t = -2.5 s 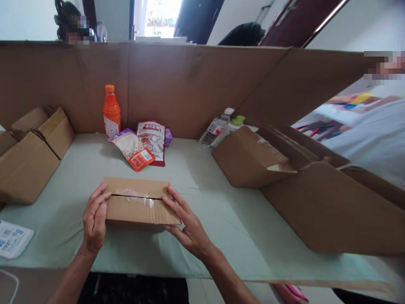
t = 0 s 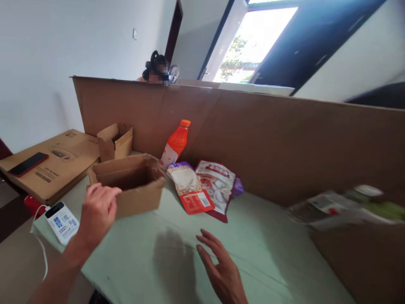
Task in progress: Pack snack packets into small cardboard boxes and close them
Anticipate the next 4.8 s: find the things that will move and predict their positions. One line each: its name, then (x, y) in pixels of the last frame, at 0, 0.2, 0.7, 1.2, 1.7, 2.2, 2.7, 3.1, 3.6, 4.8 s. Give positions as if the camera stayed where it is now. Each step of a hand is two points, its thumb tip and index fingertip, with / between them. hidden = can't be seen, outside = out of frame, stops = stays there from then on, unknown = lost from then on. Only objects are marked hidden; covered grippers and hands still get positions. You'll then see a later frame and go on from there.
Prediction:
small taped cardboard box: (127, 186) (173, 229) (199, 233) (201, 241) (203, 251) (204, 236) (200, 230) (200, 229) (203, 232) (199, 230)
white and maroon snack pouch: (215, 187) (215, 187) (215, 187) (252, 180) (257, 198) (192, 229) (202, 229) (193, 226) (186, 226) (220, 221)
left hand: (112, 197)/(123, 193) (153, 254)/(174, 255) (158, 246)/(174, 241) unknown
right hand: (200, 245)/(194, 237) (236, 258)/(219, 243) (233, 193)/(233, 196) (254, 177)/(265, 188) (298, 227)/(339, 259) (214, 238)/(215, 243) (232, 237)/(222, 220) (219, 224)/(214, 225) (203, 221)/(192, 219) (289, 282)/(283, 240)

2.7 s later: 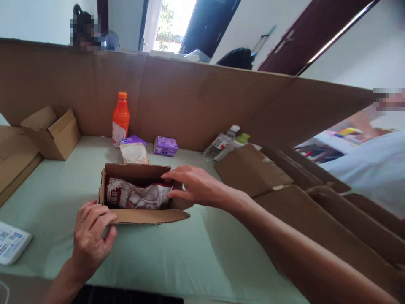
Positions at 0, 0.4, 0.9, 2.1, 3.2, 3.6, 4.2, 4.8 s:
white and maroon snack pouch: (138, 195) (136, 195) (130, 198) (148, 184) stops
left hand: (108, 217)/(117, 219) (109, 215)/(117, 216) (109, 215)/(117, 217) (116, 213)/(116, 212) (118, 197)/(114, 190) (119, 194)/(117, 187) (118, 194)/(117, 183) (119, 194)/(107, 167)
right hand: (164, 191)/(158, 181) (157, 185)/(155, 187) (145, 188)/(138, 189) (192, 207)/(189, 180) (174, 216)/(165, 207) (176, 198)/(181, 166) (166, 185)/(177, 163) (167, 188)/(167, 184)

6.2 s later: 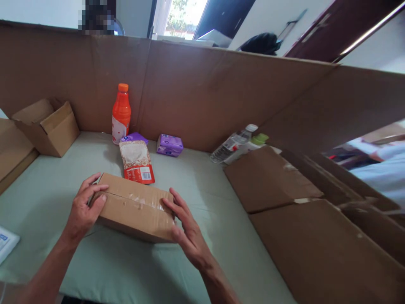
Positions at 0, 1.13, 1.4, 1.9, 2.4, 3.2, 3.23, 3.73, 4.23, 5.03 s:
small taped cardboard box: (136, 209) (241, 199) (248, 180) (248, 167) (242, 177) stops
small taped cardboard box: (47, 127) (47, 127) (47, 127) (47, 127) (47, 127) (63, 144) (68, 149) (121, 214) (124, 219) (125, 225)
orange and beige snack packet: (137, 161) (137, 161) (137, 161) (137, 161) (137, 161) (137, 161) (137, 161) (137, 161) (138, 154) (124, 200)
left hand: (103, 194)/(107, 188) (226, 159)/(225, 160) (242, 147)/(232, 141) (252, 167)/(228, 158) (246, 184)/(223, 172) (44, 141)/(50, 137) (42, 149)/(50, 143) (87, 253)/(104, 249) (79, 258)/(98, 258) (81, 249)/(93, 252)
right hand: (172, 228)/(164, 201) (260, 221)/(273, 211) (258, 191)/(273, 187) (250, 183)/(284, 180) unknown

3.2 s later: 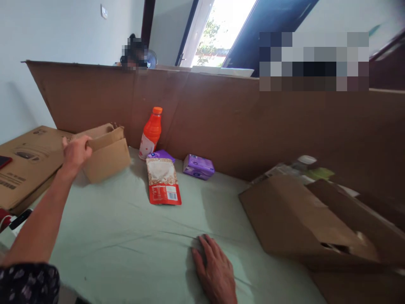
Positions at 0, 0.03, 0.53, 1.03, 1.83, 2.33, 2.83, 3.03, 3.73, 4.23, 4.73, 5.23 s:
small taped cardboard box: (103, 153) (106, 158) (154, 228) (156, 235) (157, 242) (173, 242) (171, 233) (171, 233) (168, 231) (171, 233) (173, 239) (170, 230)
orange and beige snack packet: (163, 181) (163, 181) (163, 181) (168, 171) (154, 215) (142, 239) (169, 252) (169, 252) (169, 252) (169, 252) (169, 252) hidden
left hand: (89, 149)/(94, 146) (88, 155)/(94, 151) (124, 260)/(142, 260) (115, 263)/(134, 268) (118, 254)/(130, 260) (126, 254)/(139, 260) (121, 248)/(110, 221) (122, 250)/(111, 215) (127, 224)/(126, 210) (135, 233)/(134, 223) (133, 244)/(132, 245) (137, 226)/(136, 195)
right hand: (195, 250)/(198, 239) (195, 249)/(198, 239) (195, 211)/(192, 206) (181, 178)/(184, 179) (182, 228)/(179, 234) (161, 246)/(154, 248) (276, 295)/(254, 262) outside/(233, 267) (209, 265)/(208, 257) (204, 271)/(209, 251) (201, 282)/(202, 279) (193, 248)/(230, 220)

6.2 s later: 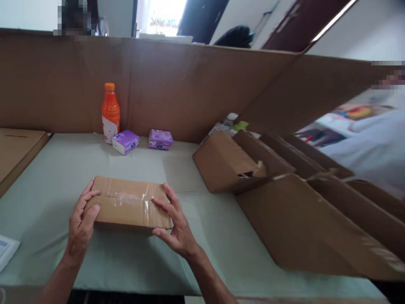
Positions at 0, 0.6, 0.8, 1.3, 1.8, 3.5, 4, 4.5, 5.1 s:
small taped cardboard box: (130, 204) (273, 242) (287, 227) (278, 211) (271, 216) (301, 209) (287, 206) (277, 219) (277, 219)
orange and beige snack packet: (132, 222) (132, 222) (132, 222) (132, 222) (132, 222) (132, 222) (293, 206) (220, 153) (146, 159)
left hand: (97, 204)/(101, 195) (247, 193)/(252, 187) (261, 187)/(242, 172) (268, 209)/(239, 189) (221, 302)/(229, 279) (276, 224)/(300, 226) (277, 225)/(297, 224) (229, 161)/(211, 148) (148, 154)/(148, 155)
right hand: (155, 231)/(154, 202) (288, 275)/(334, 272) (280, 245)/(342, 252) (274, 234)/(368, 253) (218, 274)/(225, 258) (375, 255)/(376, 272) (265, 205)/(279, 212) (327, 138)/(295, 156) (211, 143)/(211, 148)

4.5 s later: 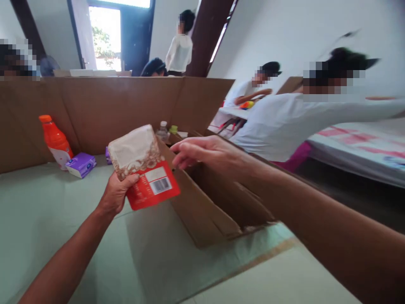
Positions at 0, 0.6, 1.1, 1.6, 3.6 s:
small taped cardboard box: (171, 156) (171, 156) (164, 163) (169, 163) (169, 163)
orange and beige snack packet: (143, 167) (100, 182) (98, 167) (92, 168) (92, 168)
left hand: (141, 174)/(137, 164) (103, 177)/(105, 178) (101, 177)/(97, 164) (117, 194)/(120, 185) (104, 167)/(105, 164)
right hand: (174, 150)/(178, 161) (142, 158)/(144, 162) (185, 152)/(185, 157) (166, 156)/(169, 153) (118, 131)/(118, 134)

